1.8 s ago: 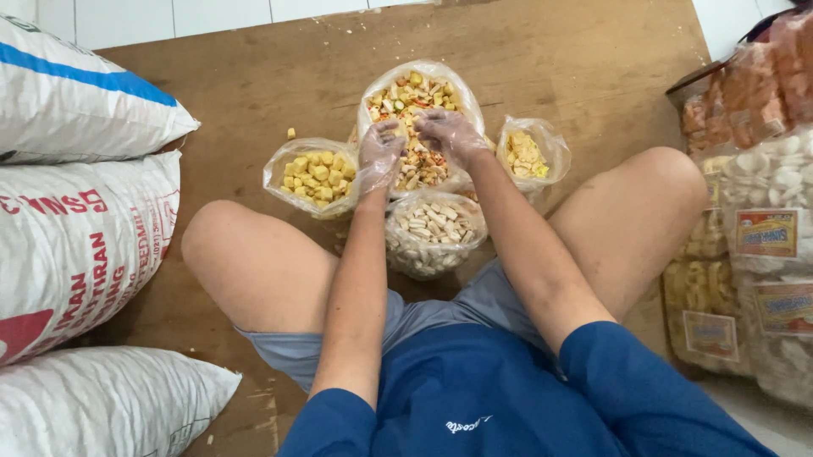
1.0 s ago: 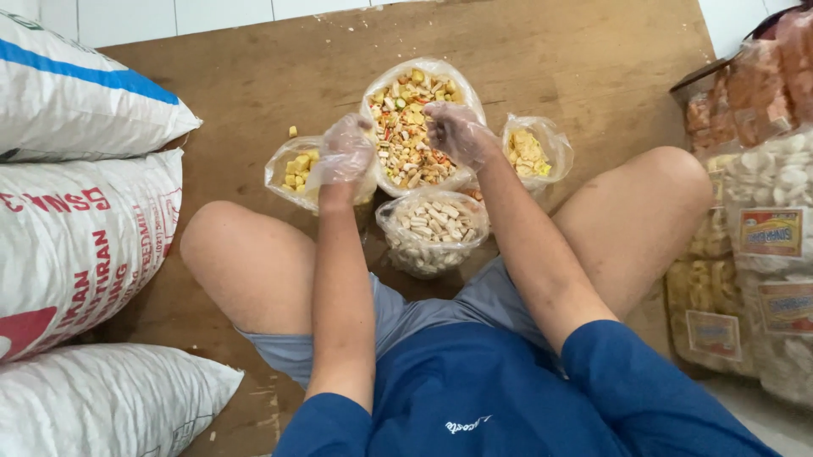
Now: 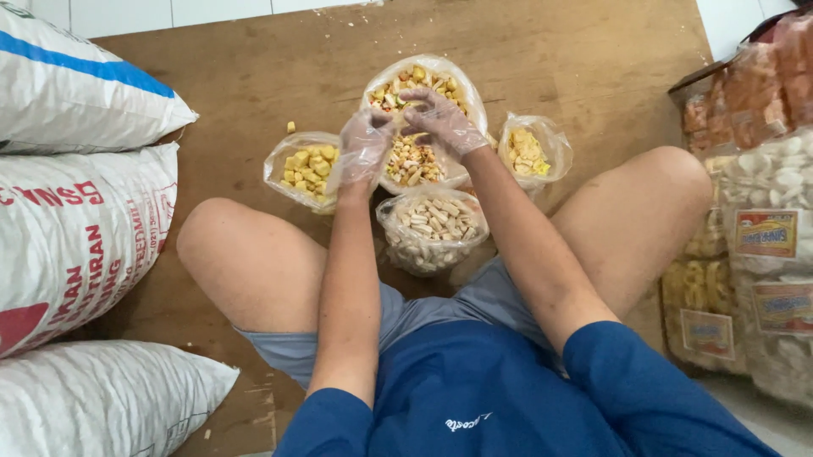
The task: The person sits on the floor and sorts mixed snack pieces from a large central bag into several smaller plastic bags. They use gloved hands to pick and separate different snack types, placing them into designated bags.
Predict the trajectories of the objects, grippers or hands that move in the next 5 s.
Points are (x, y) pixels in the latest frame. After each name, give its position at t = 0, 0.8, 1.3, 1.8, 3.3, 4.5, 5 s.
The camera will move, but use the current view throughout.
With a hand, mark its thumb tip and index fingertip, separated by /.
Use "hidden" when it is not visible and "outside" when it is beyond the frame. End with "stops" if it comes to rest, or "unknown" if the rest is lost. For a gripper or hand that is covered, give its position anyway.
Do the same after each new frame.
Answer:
left hand: (396, 125)/(396, 119) (420, 153)/(422, 156) (413, 168)/(415, 167) (408, 172)/(406, 172) (412, 142)/(410, 133) (408, 172)/(404, 171) (412, 166)/(415, 170)
right hand: (403, 115)/(403, 95) (546, 118)/(544, 127) (431, 161)/(424, 144) (435, 137)/(433, 156) (482, 116)/(480, 117) (516, 106)/(495, 126) (492, 110)/(496, 105)

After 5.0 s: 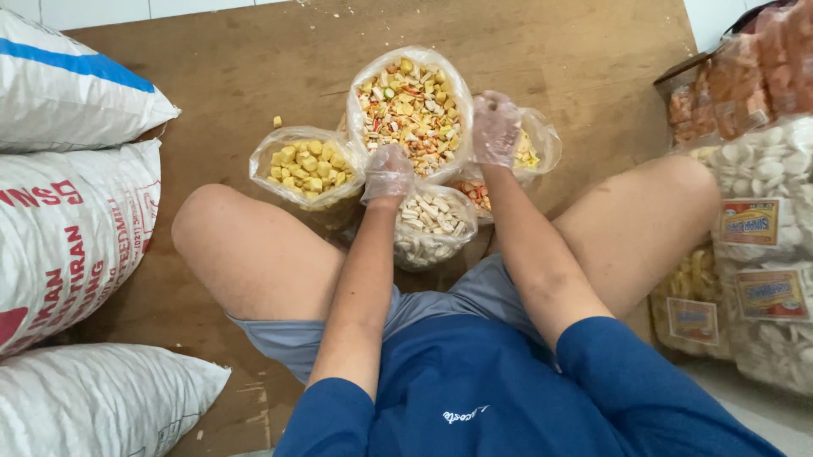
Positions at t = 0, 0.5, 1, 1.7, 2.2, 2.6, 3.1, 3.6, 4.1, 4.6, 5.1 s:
small yellow snack chip: hidden hidden hidden hidden hidden hidden (406, 138) (408, 140) (415, 189) (467, 87) hidden
left hand: (400, 157)/(403, 161) (409, 158)/(409, 162) (414, 163)/(409, 171) (402, 130)/(398, 120) (401, 124)/(395, 118) (414, 144)/(412, 140) (397, 145)/(399, 150) (408, 130)/(404, 142) (412, 187)/(407, 204) (403, 156)/(401, 166) (407, 156)/(408, 163)
right hand: (478, 101)/(482, 95) (411, 163)/(418, 159) (417, 161)/(422, 158) (419, 112)/(423, 100) (420, 111)/(425, 99) (432, 101)/(437, 91) (411, 143)/(411, 131) (410, 141)/(411, 133) (418, 187)/(416, 179) (468, 93)/(473, 85) (524, 121)/(548, 118)

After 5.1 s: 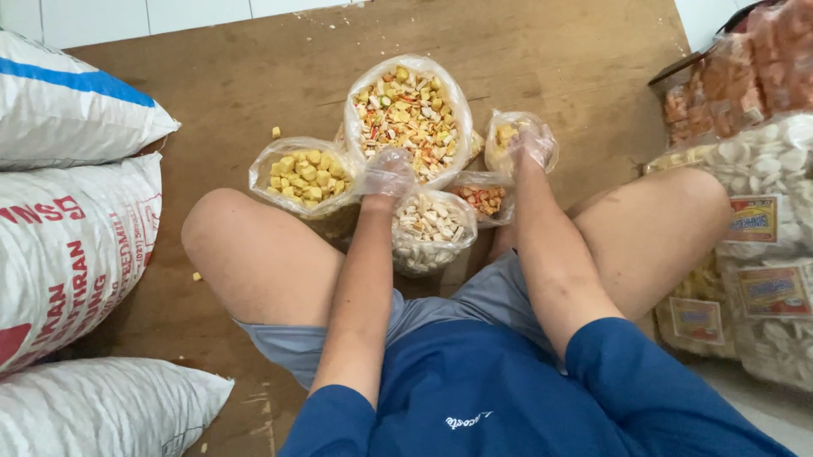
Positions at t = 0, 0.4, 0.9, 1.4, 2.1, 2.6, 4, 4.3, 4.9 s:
left hand: (401, 167)/(403, 174) (399, 163)/(399, 166) (404, 162)/(405, 158) (412, 154)/(407, 146) (404, 149)/(400, 145) (397, 136)/(394, 129) (390, 159)/(396, 157) (389, 169)/(389, 167) (388, 165)/(392, 169)
right hand: (516, 128)/(541, 124) (438, 136)/(436, 126) (421, 170)/(427, 166) (419, 173)/(429, 170) (421, 173)/(428, 171) (416, 132)/(419, 120) (419, 158)/(423, 150) (435, 166)/(435, 170) (427, 170)/(433, 171)

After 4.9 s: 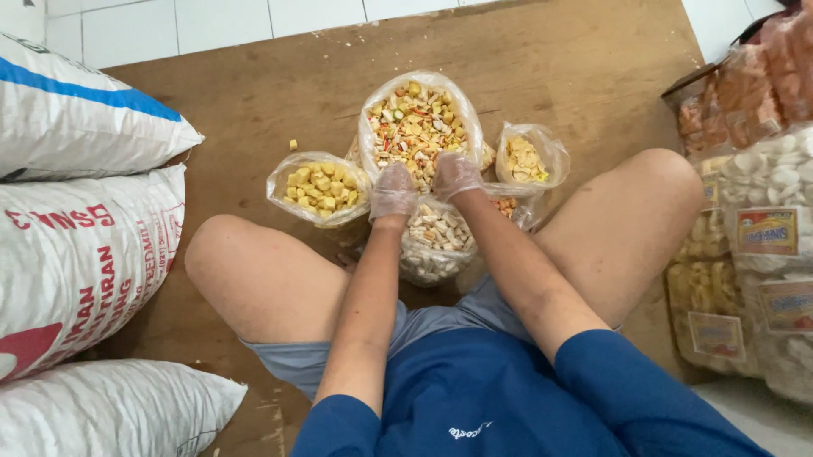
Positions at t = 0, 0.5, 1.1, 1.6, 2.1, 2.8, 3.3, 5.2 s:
left hand: (401, 177)/(405, 181) (359, 155)/(364, 158) (319, 157)/(316, 155) (415, 179)/(409, 174) (410, 182)/(407, 178) (409, 165)/(411, 166) (415, 158)/(410, 159) (409, 149)/(407, 146)
right hand: (439, 182)/(445, 183) (431, 172)/(430, 158) (349, 184)/(341, 153) (423, 193)/(433, 186) (430, 185)/(433, 182) (422, 166)/(426, 162) (424, 145)/(425, 137) (516, 100)/(522, 95)

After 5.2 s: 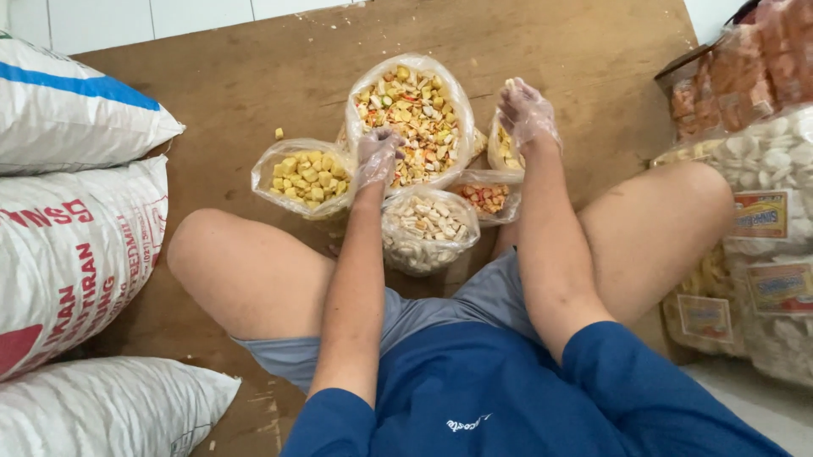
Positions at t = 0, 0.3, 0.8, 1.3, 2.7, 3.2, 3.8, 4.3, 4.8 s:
pale oval cracker: (509, 84) (461, 36) stops
left hand: (401, 139)/(399, 135) (402, 142)/(400, 139) (403, 141)/(402, 142) (414, 133)/(412, 141) (407, 168)/(402, 167) (412, 170)/(407, 166) (411, 155)/(404, 149) (442, 176)/(441, 171) (408, 176)/(406, 181)
right hand: (510, 86)/(516, 81) (467, 98)/(466, 92) (413, 176)/(413, 173) (404, 135)/(407, 126) (431, 168)/(430, 159) (428, 156)/(427, 158) (427, 145)/(426, 139) (450, 122)/(452, 116) (491, 173)/(498, 161)

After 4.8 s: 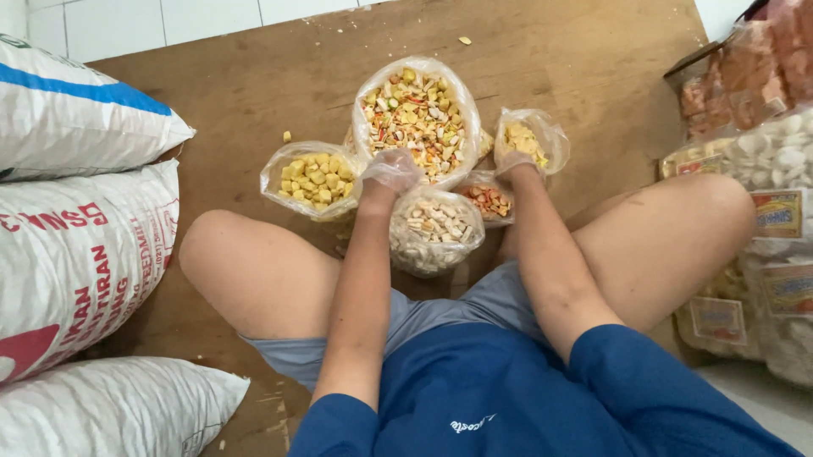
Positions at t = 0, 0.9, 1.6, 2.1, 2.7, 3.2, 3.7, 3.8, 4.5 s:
left hand: (411, 179)/(409, 184) (417, 172)/(413, 177) (413, 171)/(411, 171) (413, 169)/(409, 170) (422, 171)/(417, 163) (431, 175)/(431, 161) (430, 173)/(430, 167) (429, 173)/(429, 168) (425, 149)/(423, 151)
right hand: (495, 175)/(501, 163) (422, 150)/(420, 139) (459, 120)/(458, 139) (492, 151)/(504, 158) (439, 166)/(439, 161) (443, 157)/(441, 145) (503, 152)/(506, 157) (495, 172)/(501, 174) (432, 138)/(430, 131)

